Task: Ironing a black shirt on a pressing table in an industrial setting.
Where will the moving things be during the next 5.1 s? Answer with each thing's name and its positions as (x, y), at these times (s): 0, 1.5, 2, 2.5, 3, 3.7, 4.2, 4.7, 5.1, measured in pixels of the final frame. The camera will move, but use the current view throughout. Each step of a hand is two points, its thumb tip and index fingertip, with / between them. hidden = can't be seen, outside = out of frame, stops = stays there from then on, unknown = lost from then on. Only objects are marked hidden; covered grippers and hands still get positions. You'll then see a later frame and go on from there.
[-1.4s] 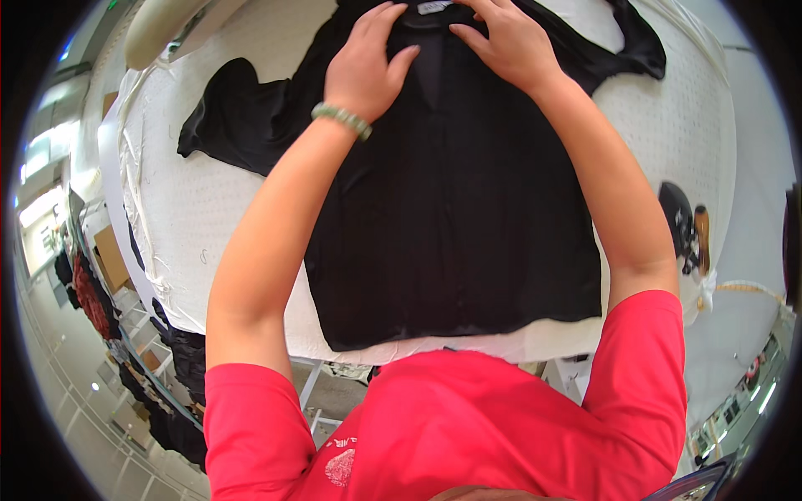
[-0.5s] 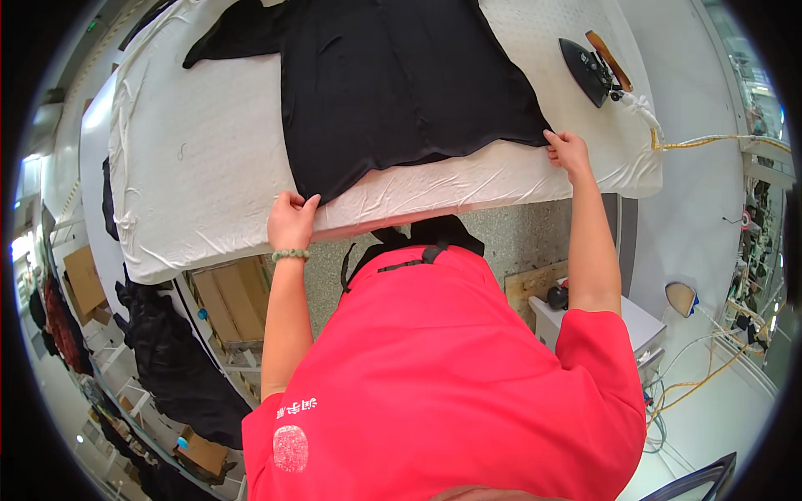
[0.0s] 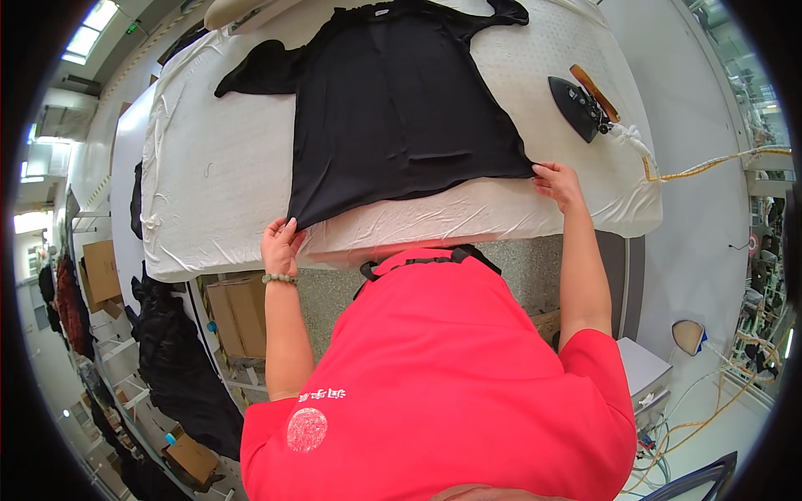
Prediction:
black shirt: (399, 100) (404, 109) (402, 102) (397, 95) (402, 96) (411, 108) (413, 105) (402, 112) (398, 116)
left hand: (292, 219)/(285, 218) (371, 197)/(369, 179) (381, 131)/(377, 111) (376, 52)/(366, 34) (386, 87)/(380, 70) (413, 201)/(417, 193) (409, 198)/(410, 198) (382, 199)/(376, 183) (300, 206)/(289, 220)
right hand: (536, 164)/(538, 168) (514, 166)/(528, 143) (441, 131)/(446, 99) (410, 56)/(420, 30) (428, 66)/(437, 37) (530, 173)/(540, 182) (548, 165)/(551, 171) (542, 171)/(549, 165) (437, 167)/(437, 142)

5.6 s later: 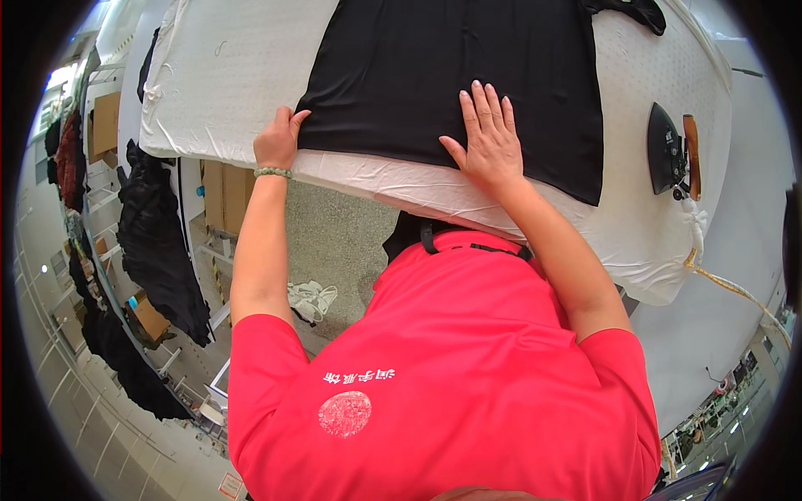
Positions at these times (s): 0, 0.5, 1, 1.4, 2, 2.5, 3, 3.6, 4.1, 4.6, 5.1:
black shirt: (466, 56) (467, 57) (477, 43) (480, 40) (478, 38) (465, 62) (456, 56) (456, 56) (456, 52) (456, 53) (474, 29)
left hand: (308, 112)/(291, 117) (427, 122)/(439, 99) (445, 135)/(450, 95) (465, 59)/(472, 25) outside outside outside outside outside outside outside
right hand: (447, 135)/(468, 91) (576, 154)/(600, 133) (588, 196)/(595, 201) (557, 174)/(589, 157) (459, 134)/(504, 111) (480, 176)/(480, 180) (450, 155)/(443, 167) (452, 159)/(442, 174) (453, 160)/(444, 175) (453, 160)/(443, 176) (495, 121)/(512, 116)

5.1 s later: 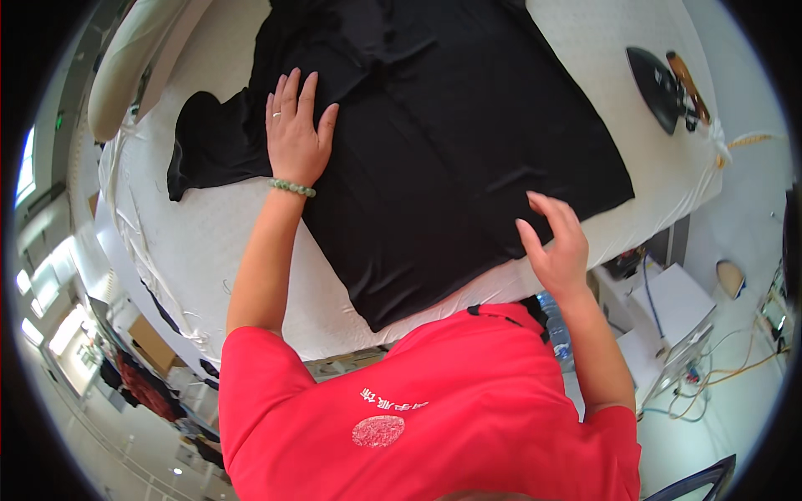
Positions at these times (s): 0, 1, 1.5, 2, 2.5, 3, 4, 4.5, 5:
black shirt: (432, 132) (405, 96) (440, 135) (448, 139) (443, 137) (447, 139) (449, 150) (432, 138) (433, 145)
left hand: (332, 102)/(314, 71) (338, 31)/(339, 2) (496, 259)/(491, 223) (509, 264)/(496, 240) (496, 258)/(496, 246) (491, 261)/(494, 260) (525, 258)/(523, 245) (368, 300)/(356, 311) (365, 300)/(355, 303)
right hand: (521, 219)/(531, 200) (405, 12)/outside (616, 166)/(627, 157) (615, 175)/(620, 179) (614, 172)/(617, 172) (616, 168)/(622, 161) (565, 230)/(564, 215) (490, 240)/(493, 228) (499, 242)/(502, 229)

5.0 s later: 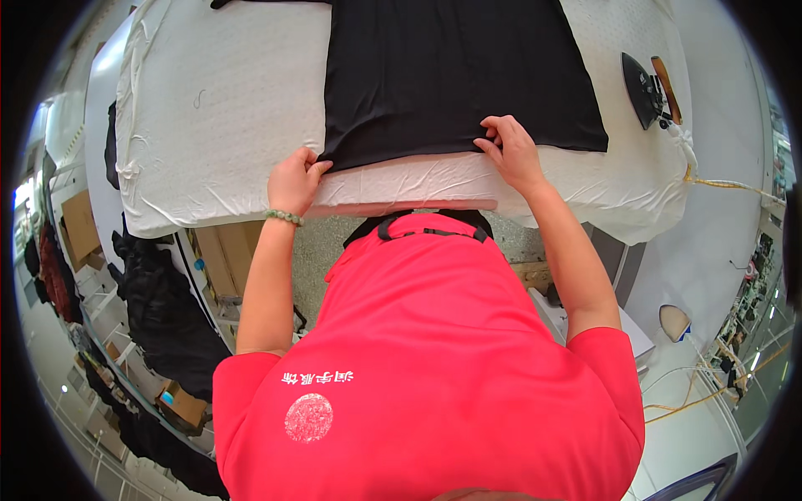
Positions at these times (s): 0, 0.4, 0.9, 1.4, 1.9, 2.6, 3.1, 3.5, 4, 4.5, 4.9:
black shirt: (451, 53) (451, 49) (453, 48) (449, 50) (453, 51) (453, 51) (453, 51) (453, 51) (450, 65) (448, 53) (440, 25)
steam iron with wooden handle: (648, 91) (648, 91) (648, 91) (648, 91) (648, 91) (648, 91) (637, 97) (643, 109) (496, 135) (495, 112) (486, 33)
left hand: (325, 163)/(313, 165) (330, 108)/(314, 111) (338, 111)/(322, 102) (323, 136)/(325, 118) (451, 129)/(458, 102) (517, 176)/(523, 135) (485, 196)/(475, 158) (440, 91)/(437, 59) outside outside outside
right hand: (482, 141)/(488, 125) (458, 109)/(466, 87) (436, 109)/(449, 76) (433, 110)/(447, 76) (572, 123)/(589, 116) (613, 137)/(621, 126) (643, 88)/(652, 83) (649, 114)/(650, 125) (493, 159)/(527, 139) (493, 132)/(525, 114) (487, 45)/(515, 44)

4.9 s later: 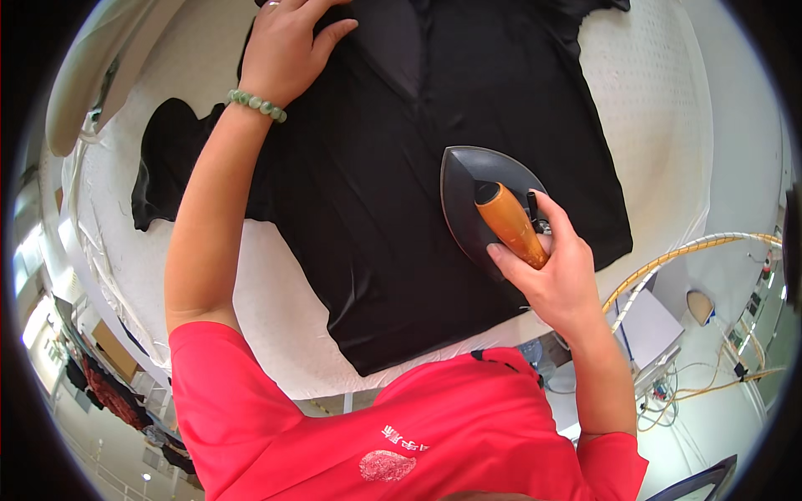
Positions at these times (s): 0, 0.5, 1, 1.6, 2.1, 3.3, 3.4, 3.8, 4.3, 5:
black shirt: (420, 157) (400, 157) (399, 160) (433, 153) (431, 152) (428, 165) (428, 165) (428, 165) (433, 181) (420, 192)
steam iron with wooden handle: (495, 210) (453, 133) (430, 94) (501, 174) (498, 169) (465, 66) (458, 63) (471, 87) (458, 122) (464, 170)
left hand: (349, 26)/outside (344, 6)/(325, 3) (341, 1)/outside outside outside (377, 54)/(380, 29) (362, 83)/(367, 51) (380, 147)/(397, 100) (375, 217)/(389, 190) (400, 292)/(403, 280)
right hand: (502, 249)/(533, 202) (460, 143)/(486, 108) (429, 99)/(451, 79) (515, 196)/(536, 150) (510, 189)/(532, 144) (469, 45)/(492, 61) (466, 44)/(491, 56) (479, 79)/(503, 72) (469, 123)/(501, 113) (479, 178)/(506, 158)

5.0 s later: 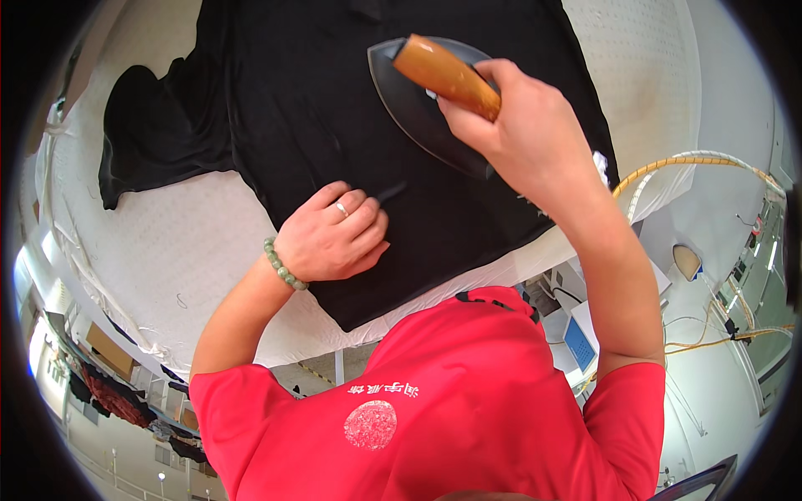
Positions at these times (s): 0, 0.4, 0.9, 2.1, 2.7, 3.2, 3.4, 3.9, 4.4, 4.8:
black shirt: (395, 125) (402, 116) hidden hidden (430, 124) (430, 124) (430, 124) (437, 112) (472, 148) (488, 168)
steam iron with wooden handle: (441, 100) (475, 138) (430, 62) (457, 131) (564, 249) (649, 129) stops
left hand: (378, 233)/(380, 219) (385, 72)/(410, 38) unknown
right hand: (457, 102)/(486, 84) (488, 159)/(511, 119) (451, 73)/(475, 35) (496, 162)/(488, 113) (586, 265)/(585, 227) (667, 126)/(678, 117) (619, 170)/(625, 165) (600, 165)/(607, 165) (584, 213)/(597, 191) (580, 215)/(595, 190)

